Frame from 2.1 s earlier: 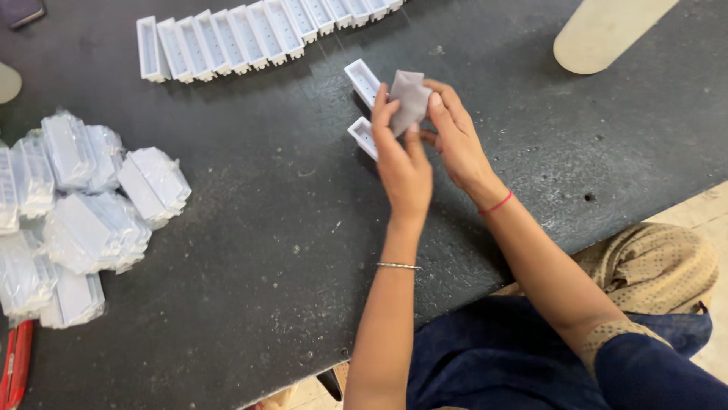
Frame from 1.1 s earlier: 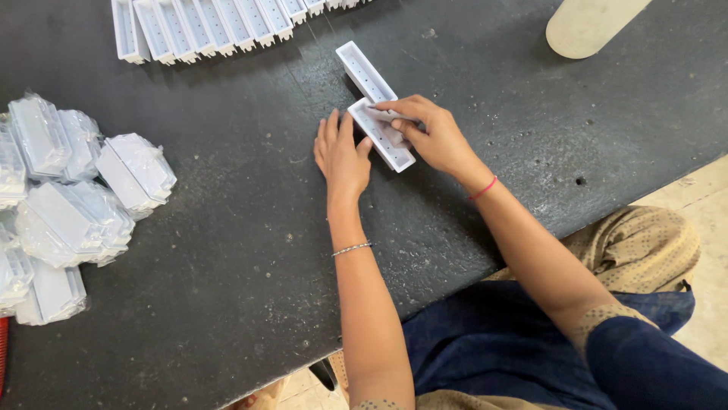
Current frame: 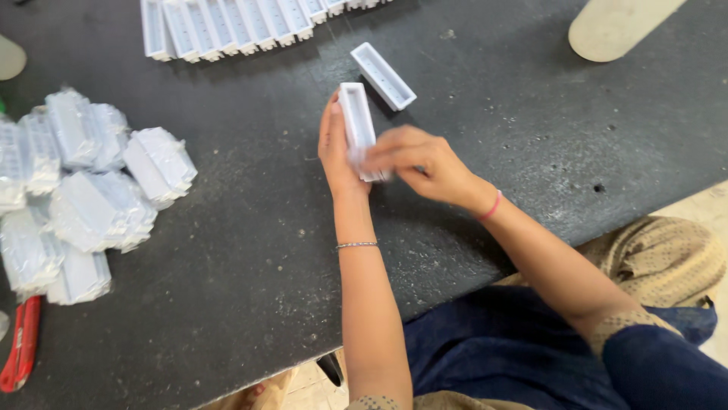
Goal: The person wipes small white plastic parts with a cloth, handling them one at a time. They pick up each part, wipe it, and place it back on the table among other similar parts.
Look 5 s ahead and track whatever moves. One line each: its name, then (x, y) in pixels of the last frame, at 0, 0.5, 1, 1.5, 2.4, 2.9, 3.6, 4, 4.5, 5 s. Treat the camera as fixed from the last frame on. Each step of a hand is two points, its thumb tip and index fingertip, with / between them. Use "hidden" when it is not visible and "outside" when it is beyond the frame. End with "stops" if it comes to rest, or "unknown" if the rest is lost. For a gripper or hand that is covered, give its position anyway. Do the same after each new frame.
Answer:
grey wiping cloth: (366, 162) (398, 140) (416, 134) (423, 108) (419, 112) (385, 207) (389, 187) (394, 169) (428, 119) (442, 94)
white rectangular plastic part: (361, 130) (381, 136) (350, 135) (410, 144) (397, 147) (343, 151) (339, 142) (339, 132) (322, 131) (348, 119)
left hand: (333, 109)/(342, 91) (354, 110)/(368, 92) (325, 112)/(336, 91) (390, 117)/(399, 90) (373, 117)/(386, 89) (311, 122)/(319, 88) (306, 117)/(314, 84) (307, 114)/(311, 84) (303, 116)/(329, 93) (323, 112)/(339, 91)
right hand: (402, 167)/(376, 167) (416, 151)/(393, 142) (430, 125)/(410, 122) (434, 126)/(423, 102) (429, 135)/(423, 114) (411, 210)/(391, 205) (412, 191)/(393, 185) (413, 173)/(396, 166) (440, 125)/(434, 109) (458, 96)/(453, 76)

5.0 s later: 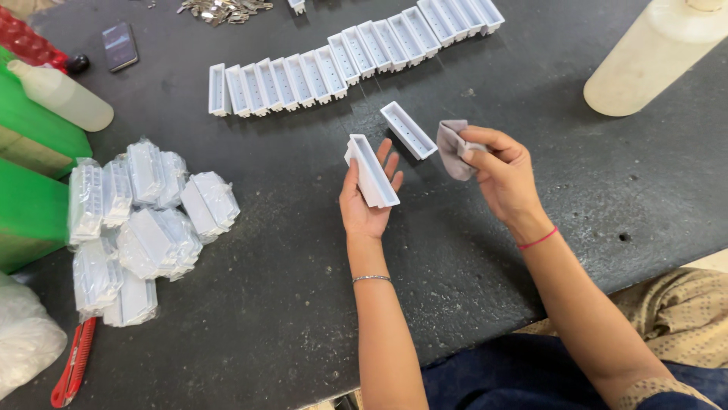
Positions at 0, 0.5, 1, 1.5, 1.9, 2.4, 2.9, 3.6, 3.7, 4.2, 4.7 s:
grey wiping cloth: (455, 150) (451, 137) (410, 201) (426, 171) (432, 157) (413, 255) (402, 241) (417, 210) (432, 198) (513, 98) (475, 34)
white rectangular plastic part: (371, 171) (444, 178) (362, 169) (370, 173) (423, 203) (378, 182) (365, 177) (384, 164) (399, 150) (505, 78) (490, 20)
left hand: (350, 164)/(365, 146) (436, 158)/(437, 135) (335, 170)/(336, 145) (339, 167)/(358, 147) (417, 168)/(429, 156) (360, 161)/(380, 166) (339, 161)/(360, 160) (361, 165)/(362, 143) (364, 166)/(362, 146) (330, 152)/(345, 143) (316, 134)/(330, 121)
right hand: (469, 152)/(464, 135) (459, 162)/(455, 135) (428, 214)/(408, 203) (440, 178)/(423, 162) (448, 181)/(436, 160) (432, 255)/(409, 255) (415, 248)/(388, 226) (416, 210)/(410, 191) (433, 197)/(430, 176) (512, 99)/(512, 82) (478, 20)/outside

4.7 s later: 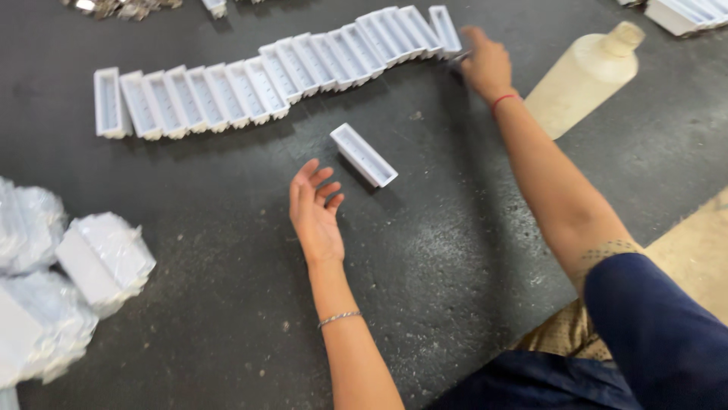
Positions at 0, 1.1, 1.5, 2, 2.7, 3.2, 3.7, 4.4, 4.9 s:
grey wiping cloth: (458, 64) (419, 206) (447, 175) (433, 175) (446, 190) (416, 286) (438, 271) (449, 184) (448, 186)
white rectangular plastic part: (364, 156) (367, 173) (359, 192) (376, 212) (364, 206) (342, 205) (337, 206) (348, 205) (350, 205)
left hand: (303, 181)/(313, 161) (376, 189)/(375, 180) (366, 183)/(383, 180) (392, 192)/(397, 179) (382, 194)/(388, 180) (356, 202)/(367, 193) (344, 201)/(372, 199) (352, 203)/(372, 191) (371, 202)/(368, 182)
right hand: (462, 49)/(458, 16) (415, 199)/(401, 181) (454, 174)/(441, 154) (446, 205)/(433, 192) (459, 199)/(451, 185) (440, 279)/(422, 290) (454, 262)/(439, 270) (455, 183)/(447, 166) (455, 185)/(444, 168)

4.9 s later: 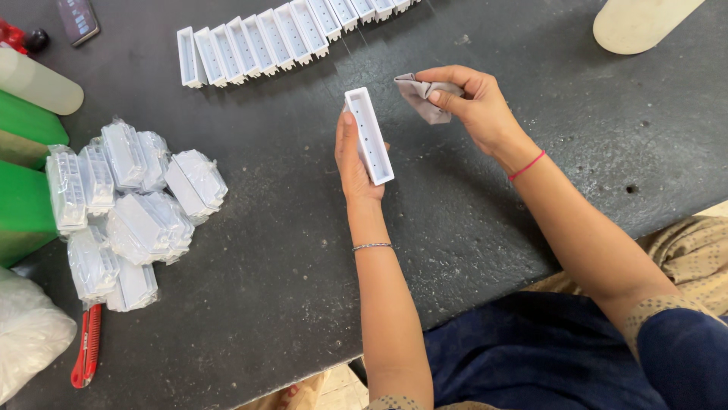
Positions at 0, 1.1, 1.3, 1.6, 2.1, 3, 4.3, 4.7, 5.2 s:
grey wiping cloth: (425, 98) (425, 100) (423, 100) (423, 100) (423, 100) (422, 99) (421, 196) (420, 195) (426, 191)
right hand: (431, 96)/(421, 78) (429, 97)/(419, 80) (427, 96)/(417, 80) (427, 96)/(417, 80) (428, 98)/(418, 81) (426, 96)/(416, 79) (432, 200)/(410, 204) (429, 200)/(408, 203) (434, 196)/(413, 200)

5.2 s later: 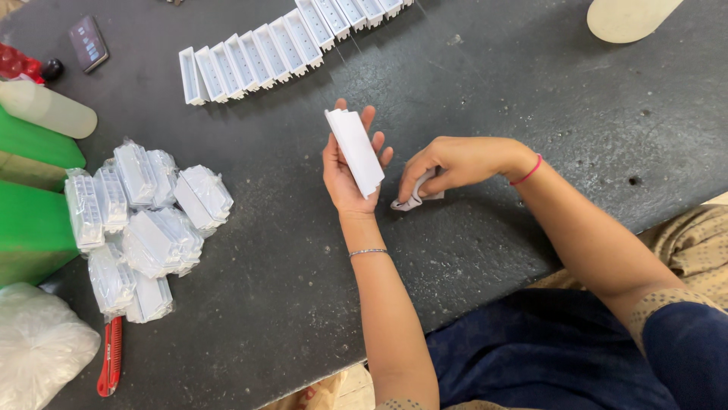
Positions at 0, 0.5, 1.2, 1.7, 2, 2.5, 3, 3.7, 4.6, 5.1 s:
grey wiping cloth: (415, 194) (412, 119) (383, 100) (385, 177) (376, 187) (389, 156) (394, 94) (434, 52) (421, 6) outside
white rectangular plastic part: (355, 151) (385, 143) (409, 138) (328, 147) (341, 141) (364, 126) (394, 61) (381, 31) stops
bunch of white plastic parts: (303, 39) (303, 39) (303, 39) (303, 39) (303, 39) (303, 39) (303, 39) (303, 39) (299, 13) outside
left hand: (331, 133)/(340, 103) (367, 126)/(375, 115) (377, 123)/(373, 101) (277, 159)/(285, 133) (288, 151)/(299, 123) (308, 135)/(322, 110) (338, 133)/(312, 120) (359, 125)/(331, 108) outside outside
right hand: (423, 198)/(403, 203) (418, 121)/(403, 105) (404, 119)/(388, 101) (395, 183)/(369, 175) (374, 187)/(350, 157) (386, 152)/(379, 136) (391, 99)/(382, 84) (428, 36)/(430, 18) outside outside

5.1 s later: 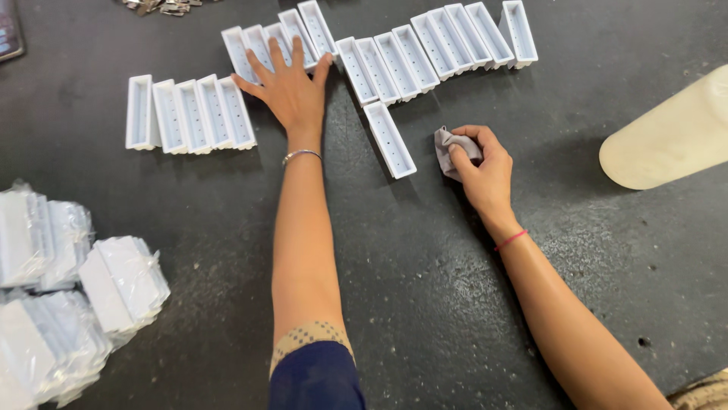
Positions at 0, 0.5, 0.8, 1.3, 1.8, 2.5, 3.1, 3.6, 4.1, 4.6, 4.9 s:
grey wiping cloth: (454, 151) (453, 138) (457, 144) (459, 159) (448, 159) (438, 147) (452, 147) (510, 179) (514, 173) (507, 156) (507, 150)
bunch of white plastic parts: (279, 43) (273, 8) (281, 25) (281, 32) stops
bunch of white plastic parts: (190, 115) (190, 115) (190, 115) (204, 105) (197, 102) (180, 73) (182, 40) (197, 52) stops
bunch of white plastic parts: (398, 60) (398, 60) (398, 60) (398, 60) (398, 60) (398, 60) (398, 60) (398, 60) (395, 72) (384, 22) (369, 6)
left hand: (330, 53)/(293, 35) (322, 3)/outside (338, 51)/(295, 15) (268, 151)/(202, 116) (223, 132)/(164, 111) (211, 66)/(158, 49) (257, 65)/(190, 17) (409, 119)/(361, 80) (498, 91)/(449, 56) (481, 24)/outside (467, 2)/outside
right hand: (455, 145)/(458, 133) (456, 133)/(458, 121) (457, 136)/(460, 126) (459, 152)/(462, 140) (446, 150)/(449, 140) (437, 139)/(438, 128) (452, 141)/(455, 128) (510, 173)/(511, 158) (517, 168)/(518, 153) (505, 152)/(508, 137) (506, 149)/(507, 135)

